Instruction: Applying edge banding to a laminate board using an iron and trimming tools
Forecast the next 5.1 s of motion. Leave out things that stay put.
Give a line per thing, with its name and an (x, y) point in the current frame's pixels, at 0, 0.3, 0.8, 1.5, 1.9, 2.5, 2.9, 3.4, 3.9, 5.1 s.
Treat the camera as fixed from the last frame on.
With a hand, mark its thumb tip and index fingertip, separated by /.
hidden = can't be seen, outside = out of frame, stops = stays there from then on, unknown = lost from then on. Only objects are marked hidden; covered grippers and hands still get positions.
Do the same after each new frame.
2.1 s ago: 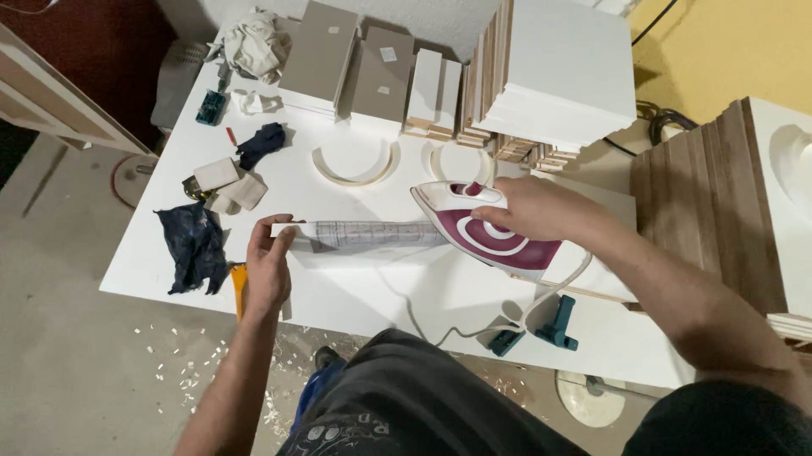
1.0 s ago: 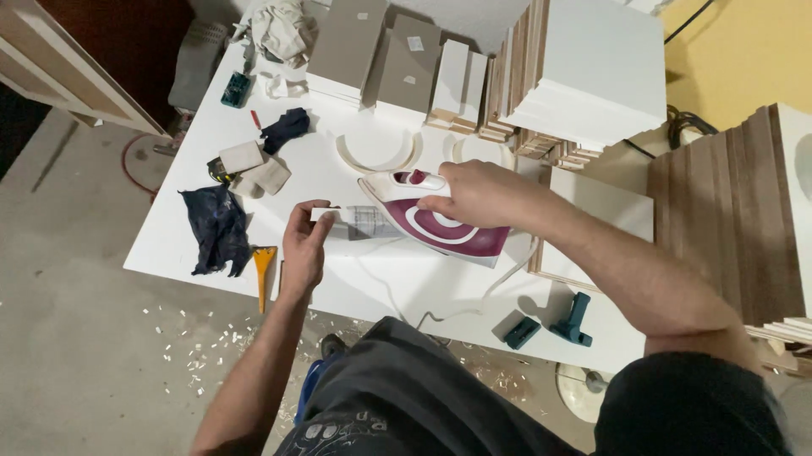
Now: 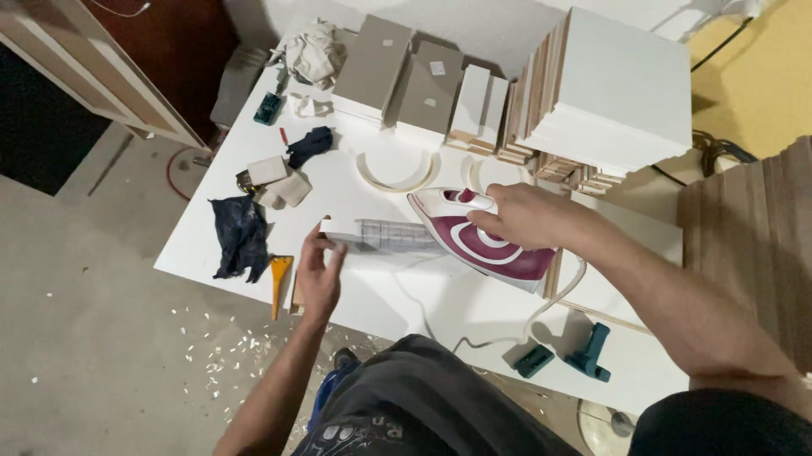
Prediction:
purple and white clothes iron: (483, 237) (443, 236) (370, 235) (389, 235) (335, 231) (404, 238) (331, 231) (415, 237) (357, 234) (516, 248)
folded printed paper sheet: (396, 237) (396, 237) (345, 229) (359, 233) (360, 233) (363, 233) (363, 232) (363, 232) (336, 235) (408, 243)
white laminate board: (393, 257) (387, 257) (372, 260) (378, 260) (369, 266) (375, 259) (363, 265) (377, 258) (367, 264) (411, 267)
left hand: (343, 245)/(333, 246) (366, 245)/(358, 245) (330, 243)/(324, 249) (335, 247)/(325, 246) (335, 246)/(324, 241) (334, 244)/(324, 240) (332, 244)/(321, 235) (332, 244)/(322, 239) (334, 244)/(322, 239) (390, 246)/(389, 247)
right hand: (475, 210)/(503, 217) (436, 211)/(465, 218) (356, 210)/(393, 211) (379, 214)/(416, 213) (319, 211)/(355, 205) (395, 218)/(432, 217) (311, 212)/(349, 205) (403, 219)/(439, 216) (336, 213)/(372, 208) (501, 228)/(528, 226)

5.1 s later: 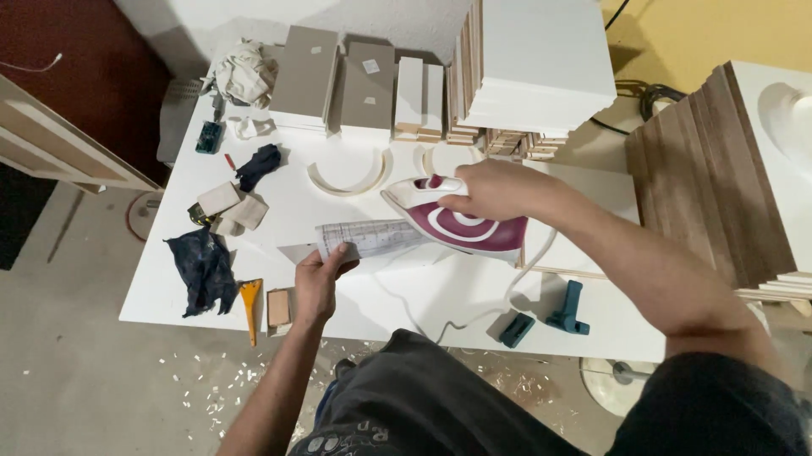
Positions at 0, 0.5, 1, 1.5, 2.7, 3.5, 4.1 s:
purple and white clothes iron: (457, 218) (418, 217) (518, 210) (528, 211) (465, 216) stops
folded printed paper sheet: (368, 238) (348, 240) (381, 236) (388, 241) (273, 208) stops
small wooden block: (278, 307) (278, 307) (278, 307) hidden (282, 304) (410, 311) (457, 218)
left hand: (346, 243)/(347, 244) (348, 243)/(347, 246) (346, 245)/(347, 246) (328, 241)/(336, 263) (294, 304)/(272, 299) (337, 301)/(300, 277) (326, 257)/(309, 246)
right hand: (439, 201)/(468, 195) (393, 207)/(420, 197) (492, 195)/(515, 201) (511, 236)/(529, 244) (415, 309)/(419, 307) (406, 331)/(394, 289) (466, 239)/(466, 213)

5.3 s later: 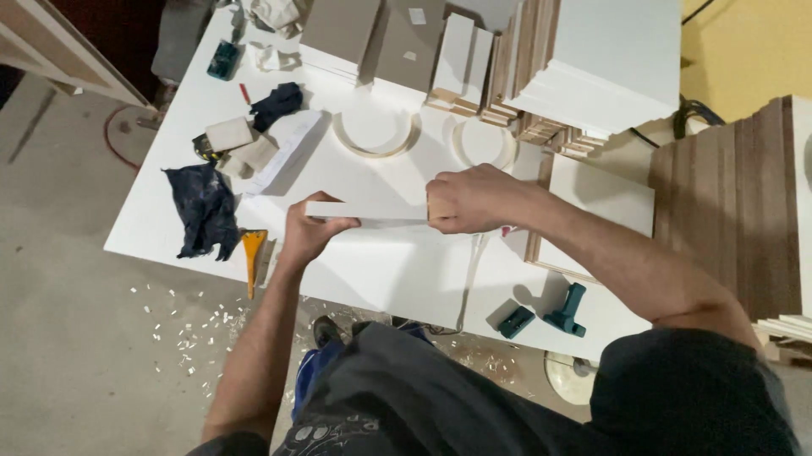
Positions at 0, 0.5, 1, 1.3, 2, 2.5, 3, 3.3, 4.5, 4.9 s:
white laminate board: (400, 219) (401, 217) (400, 214) (331, 206) (398, 213) (404, 218) (353, 209) (364, 210) (403, 212) (404, 213)
small wooden block: (436, 206) (523, 207) (450, 211) (343, 212) (444, 212) (513, 213) (375, 202) (304, 196) (501, 260) (501, 268)
left hand: (359, 228)/(341, 215) (341, 217)/(323, 203) (352, 217)/(333, 201) (357, 221)/(343, 205) (355, 216)/(338, 199) (347, 216)/(328, 201) (357, 223)/(339, 205) (358, 223)/(346, 208) (348, 212)/(331, 201) (343, 213)/(322, 198)
right hand: (431, 230)/(438, 201) (524, 228)/(532, 199) (447, 230)/(443, 192) (348, 224)/(340, 186) (444, 232)/(444, 193) (511, 233)/(514, 202) (375, 222)/(373, 191) (308, 215)/(304, 176) (505, 279)/(504, 257) (573, 308)/(562, 302)

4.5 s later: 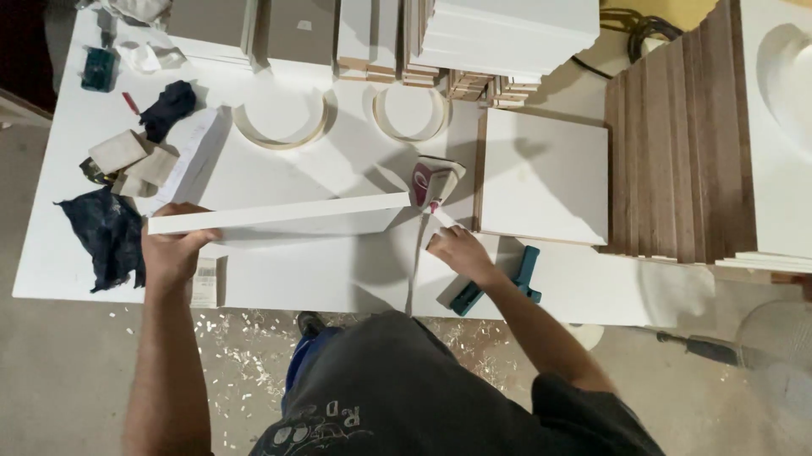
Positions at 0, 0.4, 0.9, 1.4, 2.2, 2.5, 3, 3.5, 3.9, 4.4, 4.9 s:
white laminate board: (285, 220) (289, 219) (301, 222) (314, 227) (303, 236) (307, 231) (301, 229) (259, 236) (271, 229) (301, 227) (311, 222)
large teal end cutter: (525, 274) (521, 287) (320, 300) (173, 261) (186, 224) (185, 223) (166, 225) (156, 370) (66, 309) (313, 153) (364, 179)
left hand: (223, 231)/(206, 221) (220, 232)/(197, 219) (225, 232)/(199, 209) (209, 236)/(192, 215) (201, 243)/(189, 234) (124, 227)/(158, 222) (110, 209)/(155, 220) (161, 374)/(146, 354) (33, 333)/(35, 270) (342, 111)/(354, 112) (403, 146)/(408, 148)
right hand: (444, 260)/(442, 237) (530, 274)/(518, 270) (337, 307)/(335, 283) (197, 278)/(181, 254) (217, 248)/(210, 217) (211, 249)/(216, 213) (198, 249)/(208, 215) (189, 264)/(187, 202) (316, 228)/(324, 180) (374, 222)/(395, 227) (374, 212)/(387, 208)

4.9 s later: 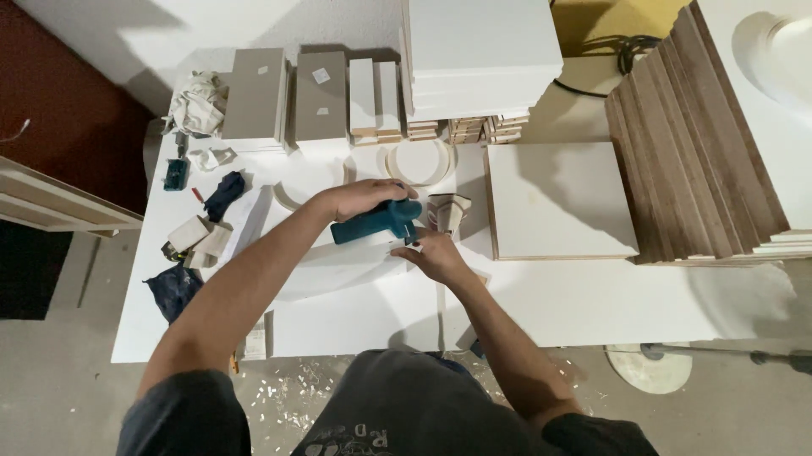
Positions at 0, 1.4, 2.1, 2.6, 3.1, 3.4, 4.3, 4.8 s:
white laminate board: (340, 266) (295, 277) (339, 266) (316, 288) (342, 346) (351, 341) (351, 309) (340, 303)
large teal end cutter: (379, 222) (414, 230) (555, 305) (546, 287) (537, 300) stops
left hand: (406, 187)/(414, 190) (394, 250)/(389, 219) (294, 280)/(280, 258) (259, 318)/(238, 300) (271, 406)/(264, 376) outside outside outside
right hand: (393, 250)/(406, 245) (402, 218)/(406, 211) (564, 295)/(568, 291) (518, 290)/(528, 286) (373, 395)/(354, 378) (363, 397)/(367, 384) (352, 362)/(358, 376) (351, 360)/(351, 373)

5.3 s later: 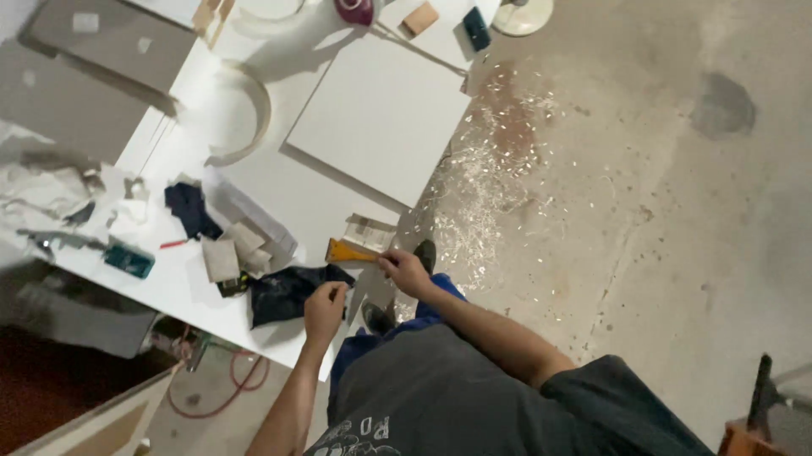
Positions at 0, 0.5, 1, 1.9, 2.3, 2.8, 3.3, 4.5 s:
white laminate board: (378, 119) (389, 115) (401, 111) (398, 124) (398, 124) (399, 121) (397, 116) (403, 110)
small wooden block: (420, 19) (420, 19) (420, 19) (420, 19) (420, 19) (420, 19) (420, 19) (416, 35)
small teal edge trimmer: (476, 28) (476, 28) (475, 27) (435, 231) (449, 221) (434, 219) (438, 202) (469, 26)
left hand: (344, 285)/(343, 287) (432, 155)/(422, 121) (447, 148)/(434, 110) (419, 171)/(415, 157) (390, 353)/(404, 339) (442, 141)/(440, 128) (436, 136)/(430, 113) (438, 132)/(437, 115)
right hand: (381, 260)/(380, 258) (466, 128)/(464, 131) (476, 34)/(486, 12) (443, 220)/(443, 215) (451, 212)/(453, 208) (435, 212)/(439, 206) (435, 192)/(441, 187) (434, 28)/(412, 9)

